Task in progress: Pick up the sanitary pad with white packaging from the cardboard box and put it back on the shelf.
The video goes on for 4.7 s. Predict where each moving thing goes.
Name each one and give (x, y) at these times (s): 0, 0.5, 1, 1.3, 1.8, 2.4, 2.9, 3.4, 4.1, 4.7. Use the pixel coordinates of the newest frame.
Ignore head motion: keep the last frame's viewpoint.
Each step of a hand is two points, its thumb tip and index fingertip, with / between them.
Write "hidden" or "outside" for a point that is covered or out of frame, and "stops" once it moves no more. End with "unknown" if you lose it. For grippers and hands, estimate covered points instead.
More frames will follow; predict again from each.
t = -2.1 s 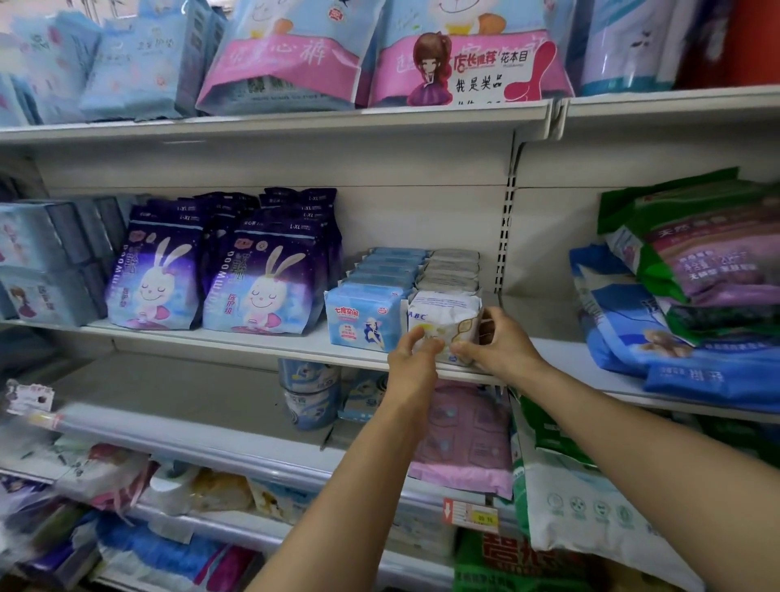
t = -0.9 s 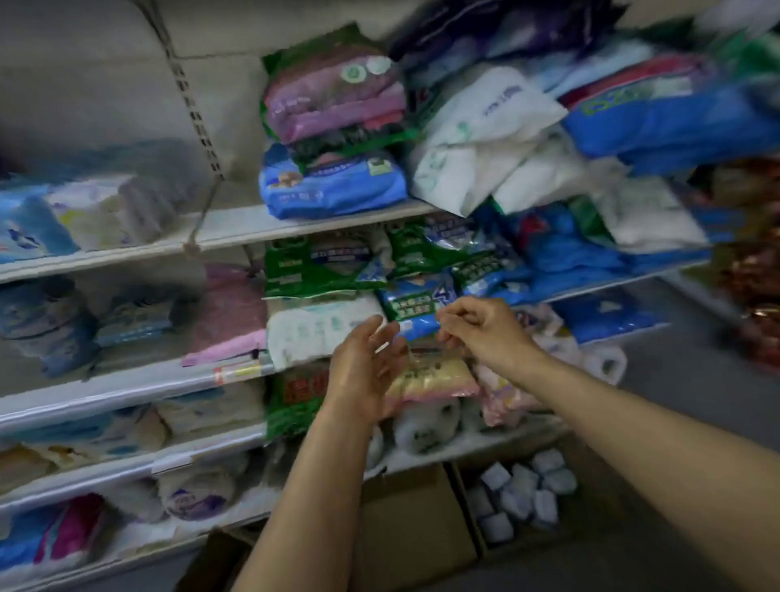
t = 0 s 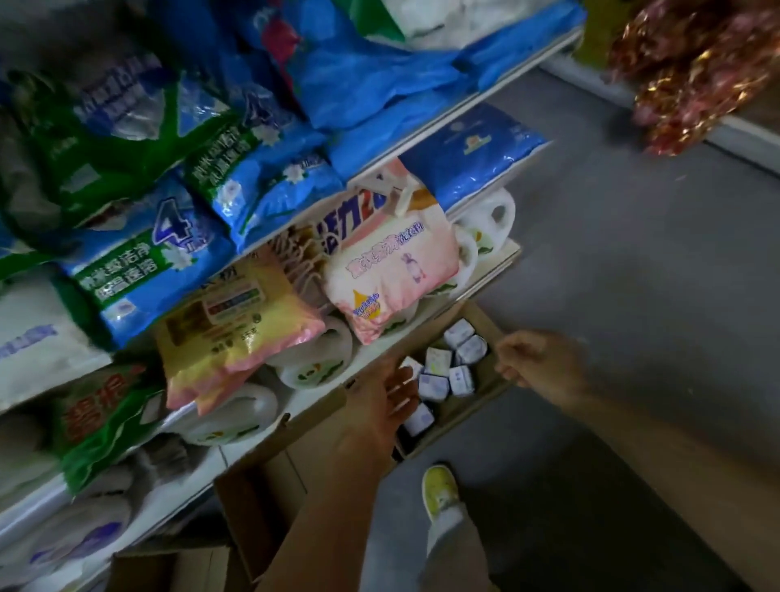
white sanitary pad pack: (461, 381) (461, 381) (461, 381) (456, 376) (454, 377) (467, 379) (472, 352) (486, 336) (421, 327) hidden
white sanitary pad pack: (433, 387) (433, 387) (433, 387) (439, 388) (440, 394) (429, 380) (426, 364) (403, 349) (305, 415) hidden
left hand: (397, 364)/(404, 366) (434, 364)/(437, 364) (437, 393)/(432, 378) (434, 409)/(432, 382) (433, 397)/(441, 379) (441, 381)/(411, 371) (444, 354)/(415, 355) (422, 348)/(399, 342) (322, 446)/(283, 407) unknown
right hand: (502, 350)/(496, 356) (478, 357)/(473, 358) (464, 386)/(465, 360) (451, 385)/(454, 360) (450, 384)/(460, 363) (467, 377)/(475, 362) (469, 356)/(477, 338) (488, 340)/(496, 324) (407, 364)/(394, 240) unknown

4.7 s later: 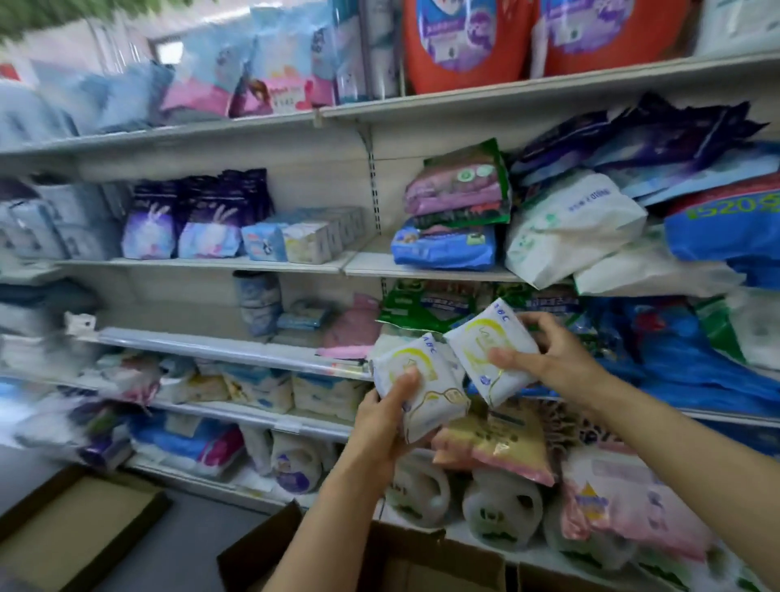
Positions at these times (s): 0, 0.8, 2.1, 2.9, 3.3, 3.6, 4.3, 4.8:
white sanitary pad pack: (494, 350) (334, 270) (364, 231) (363, 220) (370, 209) stops
white sanitary pad pack: (419, 385) (278, 293) (287, 200) (290, 201) (290, 206) (299, 204) (366, 207) (370, 232)
left hand: (421, 378)/(423, 382) (266, 276)/(276, 290) (275, 183)/(286, 196) (271, 183)/(286, 193) (271, 185)/(285, 196) (278, 178)/(292, 190) (299, 215)/(292, 193) (310, 240)/(317, 213)
right hand: (488, 353)/(504, 320) (316, 275)/(342, 246) (370, 229)/(359, 206) (363, 213)/(357, 207) (295, 162)/(299, 175) (285, 183)/(290, 182) (346, 207)/(370, 187) (359, 228)/(361, 210)

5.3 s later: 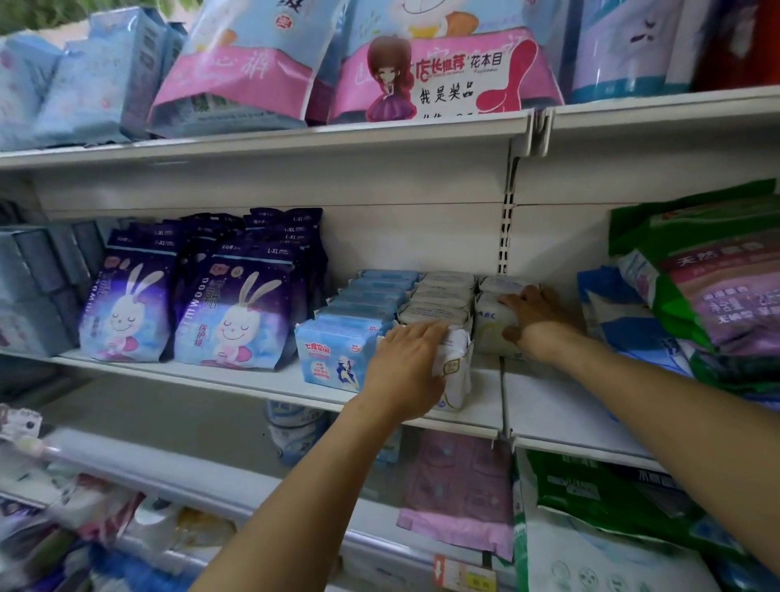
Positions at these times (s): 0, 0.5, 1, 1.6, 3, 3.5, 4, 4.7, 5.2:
left hand: (443, 367)/(449, 312) (443, 350)/(430, 298) (476, 404)/(475, 385) outside outside outside outside outside outside
right hand: (504, 327)/(502, 293) (507, 334)/(506, 307) (567, 397)/(554, 386) outside outside outside outside outside outside

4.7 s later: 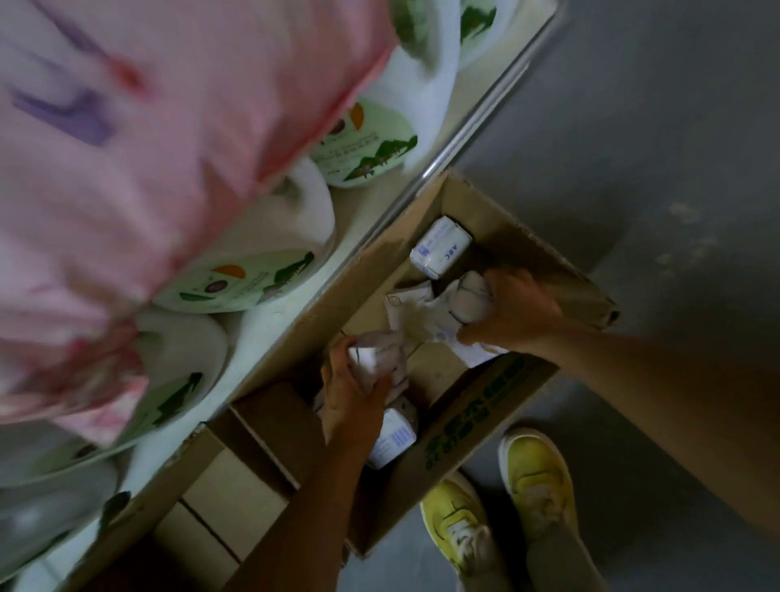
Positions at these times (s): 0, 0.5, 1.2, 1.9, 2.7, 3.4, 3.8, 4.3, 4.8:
white sanitary pad pack: (461, 317) (553, 386) hidden hidden hidden hidden hidden hidden hidden
white sanitary pad pack: (377, 364) (383, 483) hidden hidden hidden hidden hidden hidden hidden
left hand: (392, 369)/(359, 339) (392, 491)/(335, 439) unknown
right hand: (456, 337)/(478, 289) (545, 447)/(528, 354) unknown

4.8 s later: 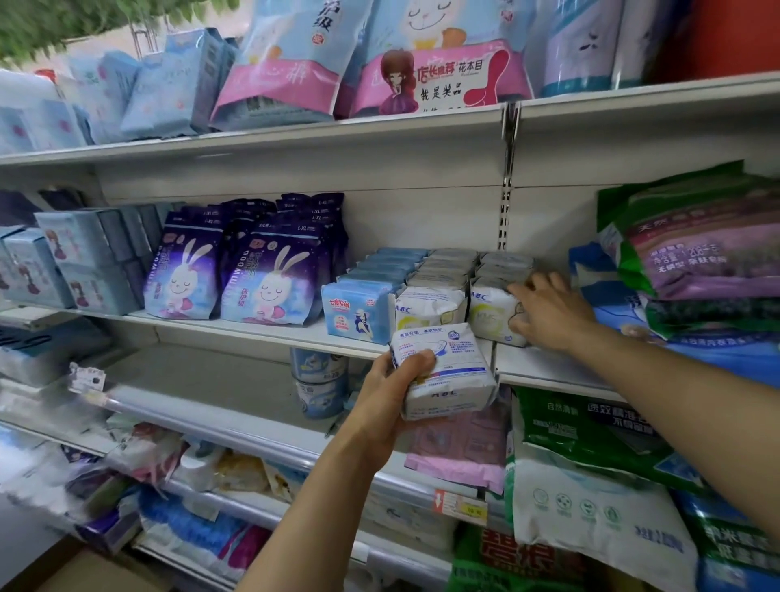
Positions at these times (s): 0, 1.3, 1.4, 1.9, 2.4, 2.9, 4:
white sanitary pad pack: (498, 314) (496, 294) (496, 294) (496, 294) (496, 294) (496, 294) hidden
white sanitary pad pack: (442, 370) (457, 346) (461, 349) (509, 340) (503, 334) (499, 330) hidden
left hand: (436, 363)/(426, 353) (396, 351)/(431, 365) (406, 353)/(436, 364) (449, 375)/(431, 360) (436, 334)/(416, 314) (428, 336)/(421, 323) outside
right hand: (512, 316)/(509, 278) (464, 356)/(462, 321) (466, 361)/(465, 324) (510, 354)/(526, 311) (512, 336)/(512, 301) (505, 333)/(516, 297) outside

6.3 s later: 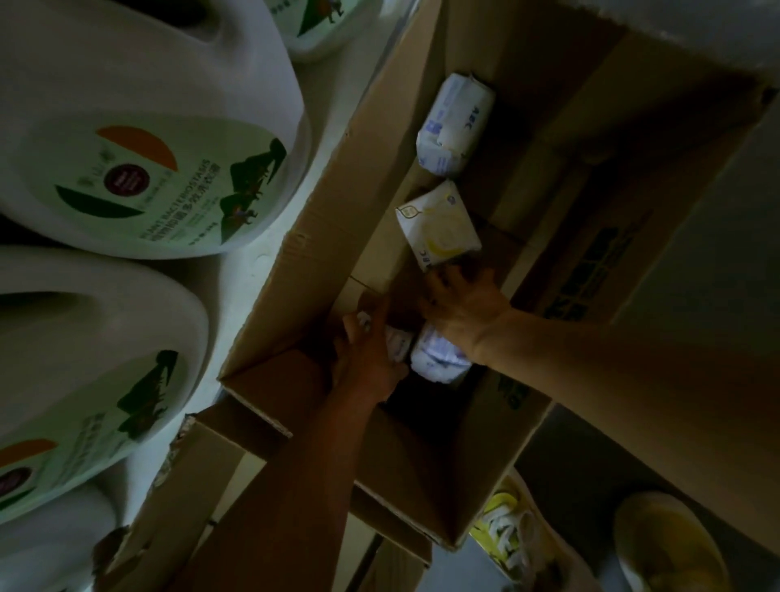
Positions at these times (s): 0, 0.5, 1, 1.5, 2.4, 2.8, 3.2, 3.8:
white sanitary pad pack: (441, 352) (428, 323) (440, 336) (499, 293) hidden hidden hidden hidden
white sanitary pad pack: (383, 338) (374, 330) (379, 328) (339, 354) hidden hidden hidden hidden
left hand: (402, 364)/(384, 297) (397, 329)/(358, 292) (392, 324)/(349, 297) (340, 329)/(317, 306) unknown
right hand: (438, 320)/(427, 285) (446, 320)/(415, 274) (453, 324)/(412, 295) (490, 339)/(505, 239) unknown

